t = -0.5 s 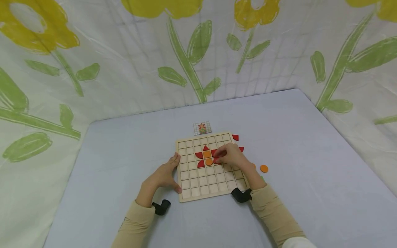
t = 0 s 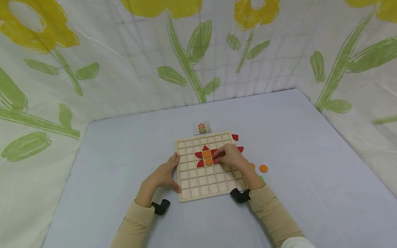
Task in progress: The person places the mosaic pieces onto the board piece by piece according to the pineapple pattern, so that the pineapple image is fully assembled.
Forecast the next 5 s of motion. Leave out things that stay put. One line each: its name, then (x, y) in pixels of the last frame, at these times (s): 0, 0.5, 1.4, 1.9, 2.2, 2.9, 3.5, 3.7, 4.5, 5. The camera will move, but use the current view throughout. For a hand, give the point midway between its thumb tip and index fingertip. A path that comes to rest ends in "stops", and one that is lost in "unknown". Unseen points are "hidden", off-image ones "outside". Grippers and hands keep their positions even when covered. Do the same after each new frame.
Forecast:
orange round tile: (264, 168) (264, 168) (264, 169) (263, 169) (262, 168) (233, 163) (210, 168) (207, 170) (202, 171) (201, 171)
right hand: (212, 160) (218, 155) (247, 169) (257, 167) (257, 168) (227, 164) (203, 169) (200, 171) (198, 171) (210, 166)

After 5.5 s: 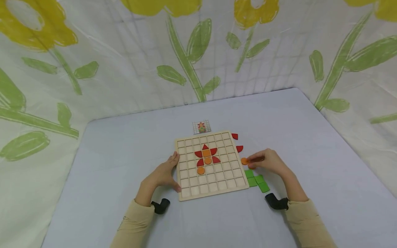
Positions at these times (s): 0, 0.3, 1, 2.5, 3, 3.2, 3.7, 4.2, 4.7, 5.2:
green square tile: (264, 187) (264, 187) (264, 188) (230, 167) (210, 169) stops
right hand: (246, 163) (256, 170) (261, 187) (227, 169) (207, 170) (206, 170) (206, 169) (226, 160) (243, 160) (241, 162)

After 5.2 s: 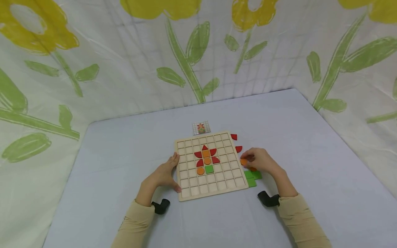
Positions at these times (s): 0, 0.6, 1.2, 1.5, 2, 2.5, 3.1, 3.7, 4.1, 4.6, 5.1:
orange round tile: (244, 162) (235, 160) (221, 166) (219, 166) stops
right hand: (240, 162) (231, 160) (216, 166) (215, 168) (214, 168) (214, 168) (223, 163) (242, 164) (256, 174) stops

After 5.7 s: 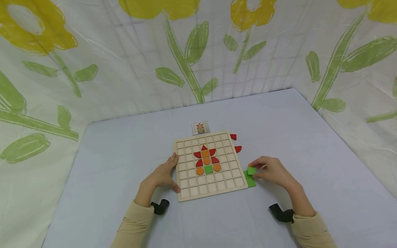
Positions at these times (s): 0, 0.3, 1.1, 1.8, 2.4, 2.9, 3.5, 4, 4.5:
green square tile: (252, 170) (250, 166) (230, 171) (204, 178) stops
right hand: (249, 172) (248, 168) (227, 173) (201, 180) (198, 182) (198, 182) (214, 170) (250, 161) (248, 168)

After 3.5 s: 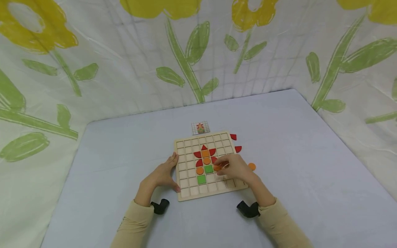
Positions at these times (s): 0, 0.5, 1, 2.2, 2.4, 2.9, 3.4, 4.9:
orange round tile: (252, 167) (252, 167) (251, 167) (246, 164) (240, 164) (232, 165) (221, 169) (210, 177)
right hand: (214, 170) (249, 161) (248, 168) (241, 166) (236, 165) (228, 167) (217, 170) (216, 172)

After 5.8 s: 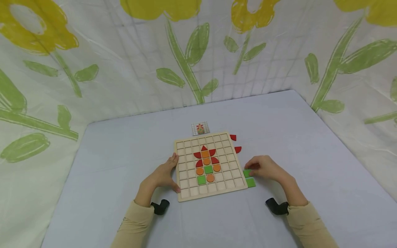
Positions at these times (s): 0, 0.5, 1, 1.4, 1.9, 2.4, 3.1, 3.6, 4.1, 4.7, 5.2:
green square tile: (247, 173) (249, 168) (246, 166) (241, 167) (232, 169) (223, 173) (219, 177) stops
right hand: (245, 171) (247, 170) (245, 167) (239, 168) (229, 171) (220, 174) (215, 179) (216, 178) (216, 178) (238, 149) (231, 137)

